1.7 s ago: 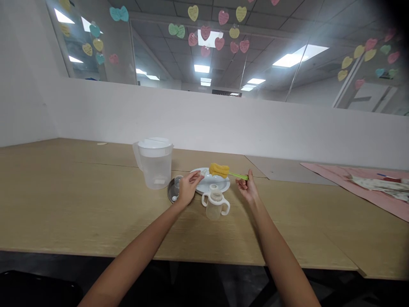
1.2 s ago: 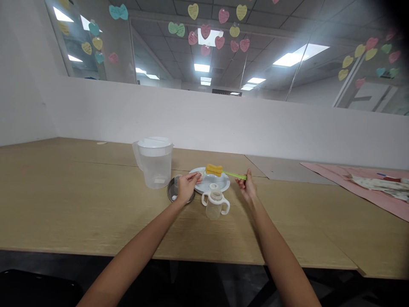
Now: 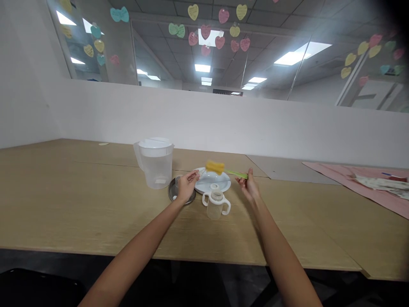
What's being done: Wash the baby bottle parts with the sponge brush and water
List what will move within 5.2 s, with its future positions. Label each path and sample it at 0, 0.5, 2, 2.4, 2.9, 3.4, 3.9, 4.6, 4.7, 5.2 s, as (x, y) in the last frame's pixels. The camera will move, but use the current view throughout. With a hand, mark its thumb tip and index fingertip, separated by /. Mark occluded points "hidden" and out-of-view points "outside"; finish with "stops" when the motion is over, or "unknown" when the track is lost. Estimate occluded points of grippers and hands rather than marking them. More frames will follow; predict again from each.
left hand: (199, 176)/(199, 172) (201, 176)/(201, 173) (197, 173)/(197, 172) (197, 173)/(197, 172) (197, 173)/(196, 172) (198, 174)/(195, 171) (199, 175)/(195, 170) (196, 170)/(197, 173) (196, 170)/(196, 173) (196, 173)/(194, 183)

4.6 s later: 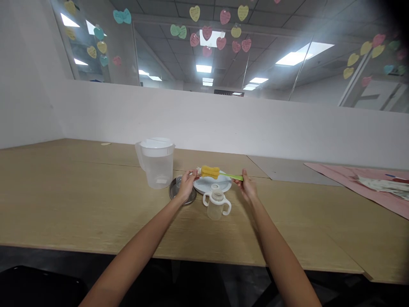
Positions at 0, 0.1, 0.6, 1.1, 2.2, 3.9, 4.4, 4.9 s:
yellow sponge brush with green handle: (220, 173) (224, 171) (220, 176) (218, 177) (218, 177) (224, 180) (223, 179) (227, 178)
clear silicone bottle nipple: (198, 171) (197, 172) (198, 176) (196, 176) (197, 176) (187, 198) stops
left hand: (197, 170)/(198, 173) (197, 170)/(197, 174) (197, 173)/(195, 184) (196, 173)/(194, 184) (198, 173)/(195, 180) unknown
right hand: (245, 169)/(242, 178) (247, 169)/(243, 178) (244, 169)/(239, 179) (244, 169)/(240, 177) (244, 169)/(239, 178) (251, 170)/(248, 180) (250, 169)/(248, 180) (255, 171)/(252, 181)

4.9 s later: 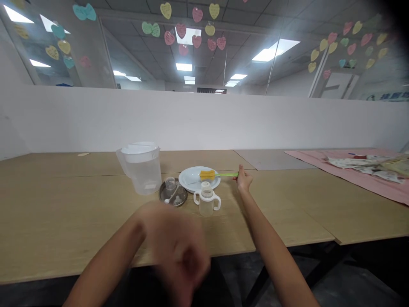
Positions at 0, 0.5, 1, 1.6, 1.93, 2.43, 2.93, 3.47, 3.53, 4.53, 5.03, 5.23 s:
white bottle collar ring: (206, 184) (204, 184) (198, 178) (182, 179) (175, 186) (179, 194) (179, 194) (178, 194) (178, 194) (179, 197) stops
left hand: (197, 198)/(199, 197) (205, 186)/(203, 187) (196, 182)/(197, 180) (184, 184)/(184, 174) (177, 188)/(177, 181) (185, 197)/(179, 193) unknown

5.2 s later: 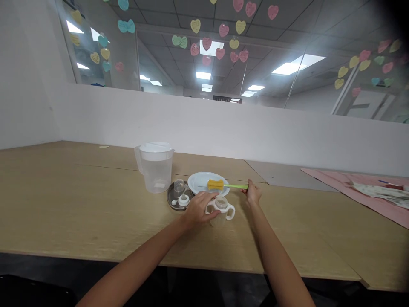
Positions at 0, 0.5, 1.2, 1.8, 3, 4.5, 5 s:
yellow sponge brush with green handle: (224, 185) (229, 176) (220, 178) (214, 183) hidden (230, 199) (230, 199)
clear baby bottle with white handles: (218, 211) (213, 201) (189, 180) (198, 185) (185, 176) (215, 210) (215, 210)
clear silicone bottle nipple: hidden hidden hidden hidden hidden (186, 188) (182, 176)
left hand: (219, 211)/(219, 195) (217, 210)/(208, 189) (195, 185)/(197, 175) (199, 191)/(208, 187) (191, 179)/(184, 167) (188, 184)/(183, 195) (180, 179)/(180, 178)
right hand: (249, 179)/(249, 184) (249, 176)/(248, 184) (235, 177)/(237, 182) (233, 177)/(232, 181) unknown

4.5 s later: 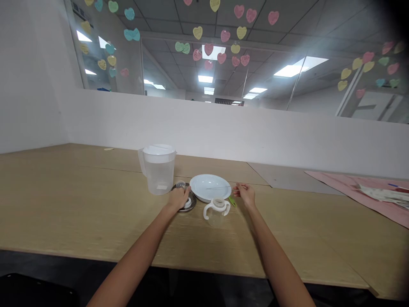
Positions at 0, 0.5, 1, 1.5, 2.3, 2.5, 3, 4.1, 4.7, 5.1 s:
clear silicone bottle nipple: (188, 190) (184, 178) (198, 185) (201, 186) stops
thin wire cleaning brush: (234, 189) (232, 188) (227, 184) (222, 184) (223, 184) (222, 184) (222, 185) (222, 184) stops
left hand: (190, 186)/(185, 197) (182, 181)/(182, 180) (200, 186)/(202, 184) (201, 189)/(203, 187) stops

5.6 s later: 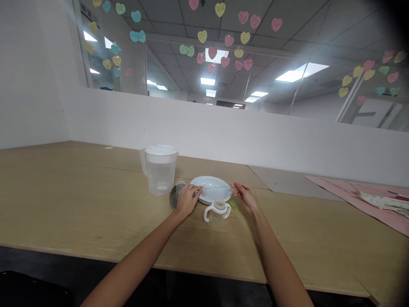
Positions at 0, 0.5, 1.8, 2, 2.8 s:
clear silicone bottle nipple: (203, 189) (207, 188) (209, 188) (210, 192) (213, 174)
thin wire cleaning brush: (219, 188) (220, 188) (239, 188) (239, 189) (232, 194)
left hand: (202, 191)/(203, 189) (207, 190)/(210, 189) (208, 186)/(210, 188) (208, 193)/(211, 194) (215, 178)/(217, 176)
right hand: (236, 184)/(234, 185) (232, 185)/(230, 186) (244, 183)/(244, 187) (243, 183)/(243, 187) (234, 186)/(234, 191)

